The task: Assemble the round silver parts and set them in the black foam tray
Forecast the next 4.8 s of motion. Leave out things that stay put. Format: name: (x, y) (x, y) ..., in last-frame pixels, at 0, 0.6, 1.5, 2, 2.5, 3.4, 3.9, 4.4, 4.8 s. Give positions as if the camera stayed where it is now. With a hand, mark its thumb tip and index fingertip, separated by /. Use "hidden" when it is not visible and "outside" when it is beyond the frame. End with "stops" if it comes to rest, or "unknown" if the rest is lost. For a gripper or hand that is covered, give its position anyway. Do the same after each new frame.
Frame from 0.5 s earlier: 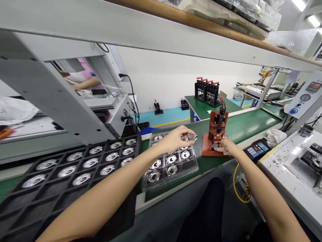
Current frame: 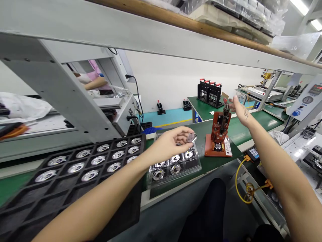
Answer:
round silver watch case: (191, 138) (207, 153) (229, 168) (174, 157) (58, 186) (67, 187) hidden hidden hidden
round silver watch case: (175, 169) (175, 169) (175, 169) (175, 169) (175, 169) (177, 169) (255, 175) outside outside
round silver watch case: hidden hidden hidden hidden hidden hidden (321, 162) (321, 162) (313, 154)
red toggle press handle: (231, 100) (225, 126) stops
left hand: (193, 145)/(192, 135) (205, 159)/(210, 150) (223, 172)/(227, 162) (181, 155)/(181, 152) (76, 179)/(67, 183) (178, 172)/(172, 171) (250, 174)/(253, 177) (307, 178)/(318, 161) (315, 165)/(316, 160)
right hand: (236, 94)/(227, 101) (229, 131)/(222, 127) (229, 164)/(224, 163) (221, 179)/(220, 172) unknown

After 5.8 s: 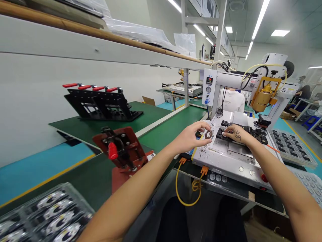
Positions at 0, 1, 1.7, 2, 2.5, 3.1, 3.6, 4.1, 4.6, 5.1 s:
round silver watch case: (208, 134) (219, 181) (220, 188) (219, 188) (221, 187) (220, 196) (219, 198) (222, 188) (215, 194) (212, 195)
clear plastic tray of case backs: (219, 179) (219, 179) (219, 179) (219, 179) (228, 182) (229, 183) (231, 187) (231, 187) (220, 178) (220, 178)
left hand: (211, 139)/(211, 132) (220, 190)/(220, 175) (223, 200)/(220, 184) (222, 198)/(219, 183) (222, 200)/(223, 188) (221, 206)/(224, 194) (220, 209)/(222, 198) (224, 195)/(224, 185) (219, 204)/(216, 187) (211, 193)/(214, 187)
right hand: (223, 133)/(224, 134) (281, 180)/(284, 177) (280, 180)/(286, 176) (280, 179)/(286, 175) (236, 193)/(230, 187) (227, 188)/(224, 185) (231, 200)/(227, 200) (241, 196)/(239, 196) (227, 190)/(225, 187) (227, 192)/(229, 198)

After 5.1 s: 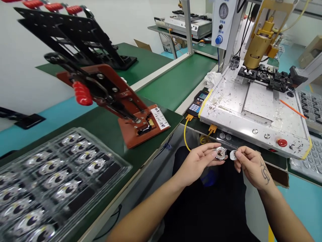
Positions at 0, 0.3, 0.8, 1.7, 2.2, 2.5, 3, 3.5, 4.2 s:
round silver watch case: (220, 153) (220, 156) (219, 157) (222, 159) (221, 157) (219, 151) (216, 152) (214, 154) (192, 134)
round silver case back: (233, 155) (232, 157) (225, 157) (222, 159) (221, 156) (219, 151) (216, 152) (214, 153) (192, 134)
red toggle press handle: (82, 93) (82, 93) (82, 93) (82, 93) (82, 93) (82, 93) (82, 93) (82, 93) (89, 98)
left hand: (219, 152)/(222, 146) (218, 154)/(222, 147) (218, 157)/(223, 148) (222, 158)/(225, 150) (221, 162)/(224, 150) (220, 159)/(218, 140) (216, 156)/(216, 153) (216, 156)/(214, 158) (118, 101)/(99, 120)
right hand: (235, 152)/(236, 156) (234, 154)/(235, 160) (229, 154)/(230, 160) (226, 156)/(229, 162) (224, 157)/(227, 156) (222, 153)/(221, 153) (219, 154)/(217, 152) (216, 155)/(216, 153) (195, 144)/(190, 128)

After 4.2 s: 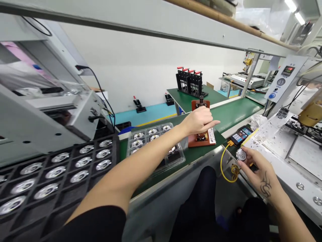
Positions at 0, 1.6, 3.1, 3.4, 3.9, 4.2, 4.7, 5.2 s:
round silver watch case: hidden (158, 132) (167, 154) (167, 164) (54, 183) outside outside outside
left hand: (220, 122)/(206, 127) (171, 140)/(172, 135) (189, 159)/(196, 147) (192, 165)/(196, 151) (94, 170)/(96, 168) outside (57, 183)/(58, 180) (141, 178)/(129, 182)

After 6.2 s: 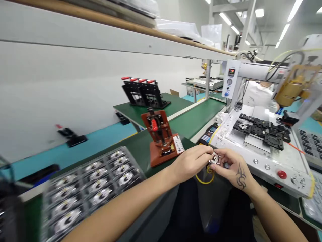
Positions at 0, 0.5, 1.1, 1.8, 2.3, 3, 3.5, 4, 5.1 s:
round silver watch case: (243, 126) (242, 121) (244, 112) (230, 128) (227, 166) (230, 179) (227, 181) (234, 174) (226, 178)
round silver watch case: (214, 159) (275, 144) (250, 123) (242, 126) (246, 116) (246, 116) (246, 116) hidden hidden
clear plastic tray of case backs: (231, 167) (231, 167) (231, 167) (231, 167) (231, 167) (244, 175) (243, 177) (244, 178) (232, 167)
left hand: (210, 159)/(216, 160) (243, 128)/(245, 120) (246, 119)/(246, 114) (231, 135)/(232, 126) (227, 173)/(227, 164) (228, 189)/(233, 180) (225, 191)/(229, 183) (235, 181)/(236, 175) (225, 181)/(228, 175)
right hand: (212, 166)/(213, 153) (270, 149)/(272, 142) (248, 127)/(251, 125) (242, 124)/(243, 124) (304, 179)/(314, 185) (236, 175)/(233, 172) (235, 184)/(230, 180) (251, 190)/(248, 188) (239, 180)/(240, 185)

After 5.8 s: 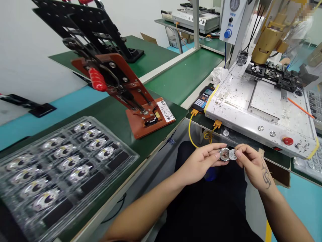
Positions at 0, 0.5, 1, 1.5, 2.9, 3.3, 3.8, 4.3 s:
round silver watch case: (224, 155) (225, 157) (226, 157) (224, 152) (216, 149) (211, 146) (199, 123) (171, 108)
round silver case back: (232, 155) (226, 157) (226, 157) (224, 151) (216, 149) (211, 146) (199, 123) (171, 108)
red toggle press handle: (97, 79) (97, 79) (97, 79) (97, 79) (97, 79) (97, 79) (104, 82) outside
left hand: (224, 155)/(228, 146) (227, 156)/(231, 147) (229, 159)/(232, 149) (223, 157)/(227, 142) (221, 154)/(217, 153) (214, 147)/(212, 148) (133, 84)/(117, 103) outside
right hand: (236, 152)/(236, 158) (230, 154)/(232, 160) (231, 154)/(233, 161) (227, 154)/(224, 151) (218, 151)/(219, 150) (212, 154)/(209, 138) (200, 133)/(198, 118) (167, 114)/(171, 106)

